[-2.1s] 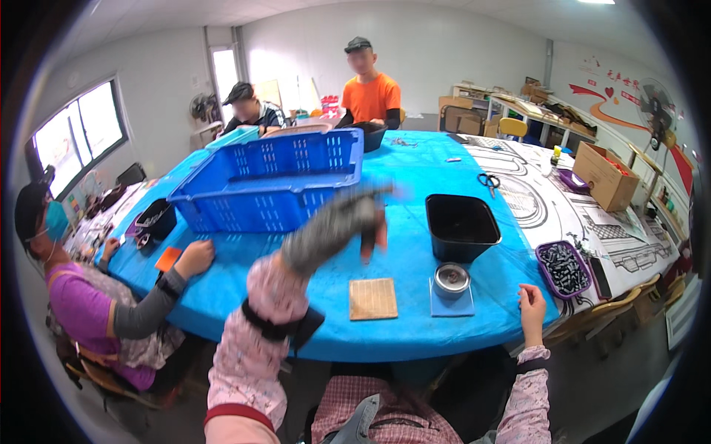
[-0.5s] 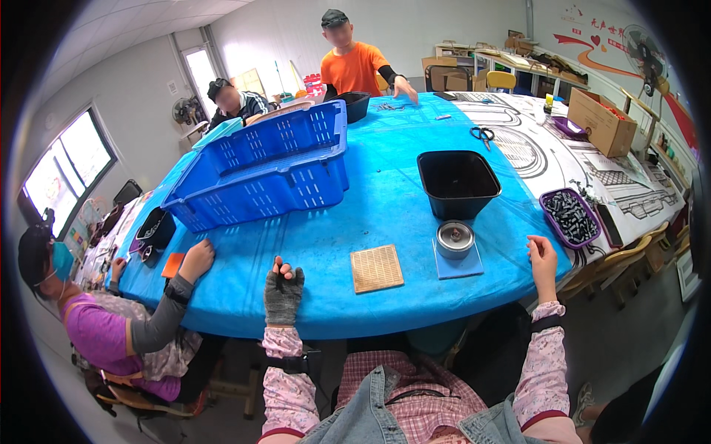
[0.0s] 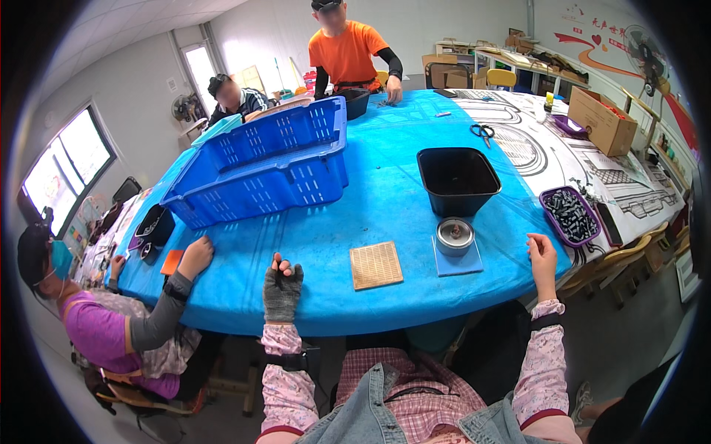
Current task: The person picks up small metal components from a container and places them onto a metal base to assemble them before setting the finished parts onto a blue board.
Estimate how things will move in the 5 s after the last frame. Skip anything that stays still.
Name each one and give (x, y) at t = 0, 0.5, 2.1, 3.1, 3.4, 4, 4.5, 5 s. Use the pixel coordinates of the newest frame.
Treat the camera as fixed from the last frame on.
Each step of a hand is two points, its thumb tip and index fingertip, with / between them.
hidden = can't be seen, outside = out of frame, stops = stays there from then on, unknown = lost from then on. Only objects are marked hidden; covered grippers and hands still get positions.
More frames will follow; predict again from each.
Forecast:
black plastic tub: (458, 179) (458, 179) (458, 179) (458, 181) (481, 153) (356, 294) (403, 266) (496, 177)
left hand: (275, 263)/(281, 255) (276, 263)/(282, 256) (277, 262)/(283, 255) (292, 263)/(300, 258) (289, 262)/(296, 256) (369, 317)/(373, 298) (391, 313)/(400, 298) (348, 209)/(344, 202)
right hand: (535, 239)/(532, 237) (535, 239)/(532, 237) (535, 239)/(532, 236) (493, 188)/(492, 199) (533, 178)/(523, 185) (456, 282)/(442, 247) (480, 258)/(473, 233) (532, 180)/(525, 191)

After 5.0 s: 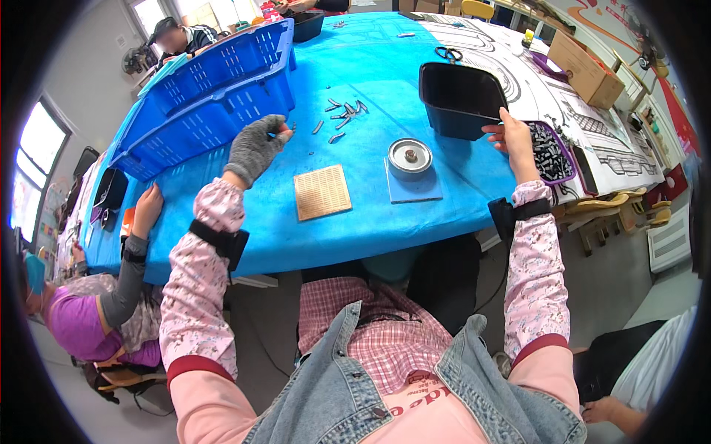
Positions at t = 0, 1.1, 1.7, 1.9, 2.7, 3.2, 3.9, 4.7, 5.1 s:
bunch of small gray strips: (344, 113) hidden (278, 178) (266, 183) stops
small striped gray strip: hidden hidden hidden hidden hidden hidden hidden (402, 253) (453, 224)
small striped gray strip: hidden hidden hidden hidden (258, 154) (242, 141) (301, 185) (384, 246) (407, 258)
left hand: (292, 134)/(288, 127) (365, 120)/(365, 107) (274, 173)/(273, 155) (245, 173)/(243, 159) (243, 138)/(243, 136) (234, 123)/(240, 120) (241, 182)/(238, 172) (390, 251)/(390, 239) (403, 245)/(404, 235)
right hand: (504, 107)/(495, 118) (500, 178)/(505, 164) (506, 172)/(509, 161) (506, 169)/(507, 158) (505, 170)/(505, 159) (320, 180)/(319, 134) (513, 285)/(522, 262) (402, 262)/(402, 254) (467, 232)/(460, 232)

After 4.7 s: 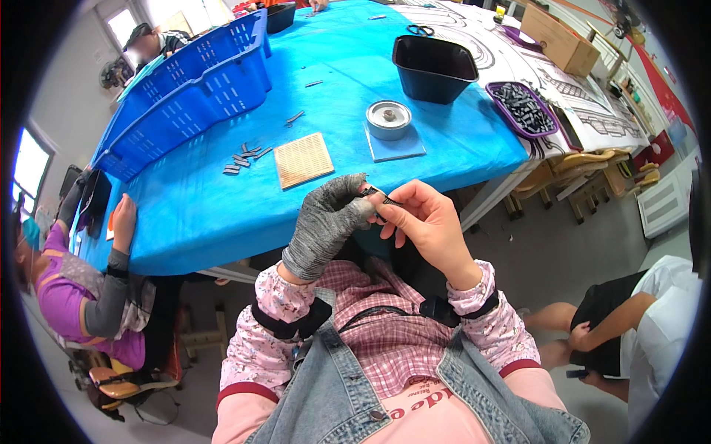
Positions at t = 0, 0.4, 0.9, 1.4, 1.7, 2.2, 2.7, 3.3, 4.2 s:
small striped gray strip: (389, 201) (439, 171) (407, 191) (382, 206) (405, 188) (420, 191) (401, 205) (417, 208) (417, 202)
small striped gray strip: (369, 193) (395, 208) (387, 215) (380, 222) (378, 223) (267, 156) (267, 156) hidden hidden
left hand: (375, 199)/(375, 190) (389, 194)/(389, 186) (390, 205)/(389, 194) (376, 215)/(374, 207) (375, 214)/(373, 203) (257, 161)/(254, 151) (388, 213)/(386, 179) (403, 213)/(402, 199) (408, 215)/(403, 199)
right hand: (389, 208)/(389, 203) (454, 176)/(448, 180) (411, 210)/(410, 210) (391, 219)/(386, 221) (407, 204)/(405, 202) (426, 211)/(419, 199) (411, 213)/(410, 201) (423, 214)/(428, 197) (426, 209)/(424, 204)

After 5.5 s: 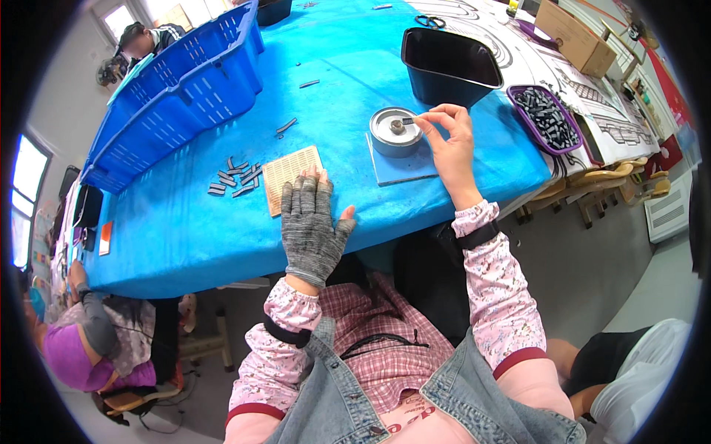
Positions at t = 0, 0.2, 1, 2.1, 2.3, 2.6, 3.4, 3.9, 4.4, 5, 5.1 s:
square tile with tan back and blue face: (294, 178) (294, 178) (313, 196) hidden hidden (423, 129) (275, 189) (245, 194) (263, 189) (320, 232) (324, 238)
small striped gray strip: (409, 120) (407, 120) (403, 122) (429, 164) (431, 163) (428, 167) (554, 113) hidden hidden hidden hidden
small striped gray strip: (287, 125) (287, 125) (287, 125) (287, 125) (287, 125) (287, 125) (287, 125) (287, 125) (289, 133) (326, 245) (331, 246)
left hand: (352, 210)/(326, 175) (349, 209)/(324, 175) (337, 237)/(321, 192) (424, 150)/(439, 106) (430, 154)/(445, 112) (419, 161)/(438, 125) (257, 194)/(261, 171) (239, 204)/(241, 178) (247, 199)/(252, 175) (330, 239)/(324, 220) (332, 243)/(326, 227)
right hand: (420, 122)/(424, 120) (420, 124)/(425, 121) (417, 126)/(422, 122) (439, 163)/(444, 165) (440, 163)/(445, 162) (440, 169)/(444, 163) (559, 117)/(564, 112) (299, 172)/(291, 155) (306, 144)/(301, 135) (347, 249)/(346, 231) (352, 250)/(353, 233)

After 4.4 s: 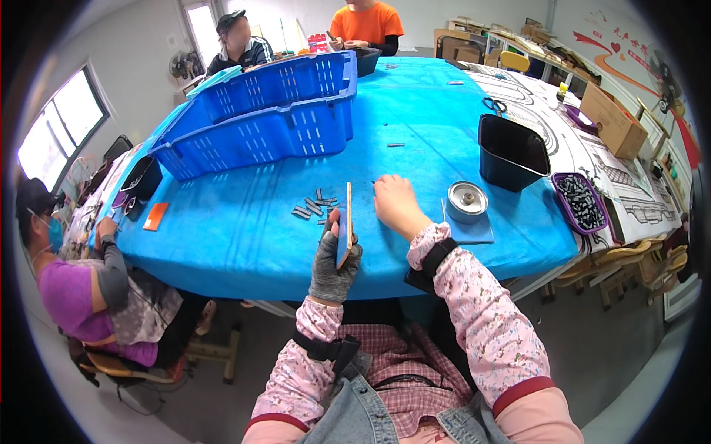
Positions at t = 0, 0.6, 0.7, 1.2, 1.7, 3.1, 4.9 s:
square tile with tan back and blue face: (345, 224) (402, 268) (405, 273) (386, 271) (403, 279) (381, 244) (441, 235)
small striped gray strip: (374, 183) (415, 275) (419, 276) (411, 270) (422, 284) (487, 204) (491, 237)
left hand: (333, 229)/(339, 210) (409, 275)/(407, 260) (411, 278)/(408, 265) (394, 278)/(385, 263) (409, 288)/(403, 264) (377, 236)/(377, 229) (442, 234)/(444, 215)
right hand: (384, 196)/(381, 188) (425, 283)/(428, 269) (430, 285)/(433, 271) (438, 289)/(437, 275) (431, 294)/(434, 284) (496, 209)/(500, 208) (495, 239)/(502, 243)

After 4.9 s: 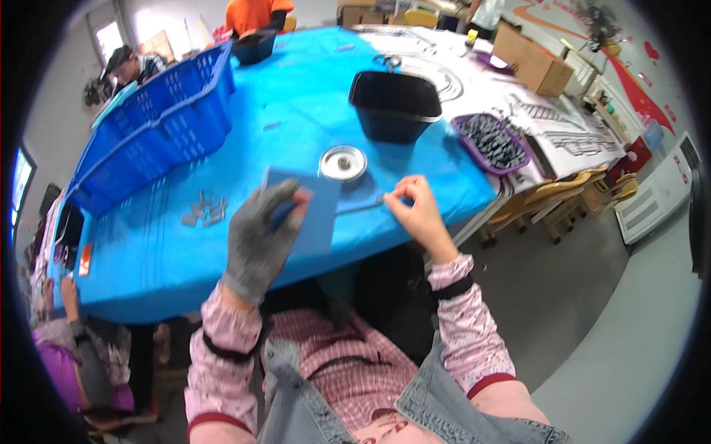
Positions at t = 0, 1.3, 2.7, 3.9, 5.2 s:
square tile with tan back and blue face: (303, 211) (280, 200) (185, 233) (241, 249) (251, 247)
small striped gray strip: hidden hidden hidden (248, 233) (261, 238)
left hand: (304, 210)/(301, 189) (275, 195)/(269, 180) (181, 244)/(188, 225) (243, 248)/(231, 233) (262, 253)/(248, 235)
right hand: (390, 199)/(400, 202) (395, 189)/(400, 188) (221, 200)/(224, 198) (258, 241)/(255, 237) (272, 238)/(275, 225)

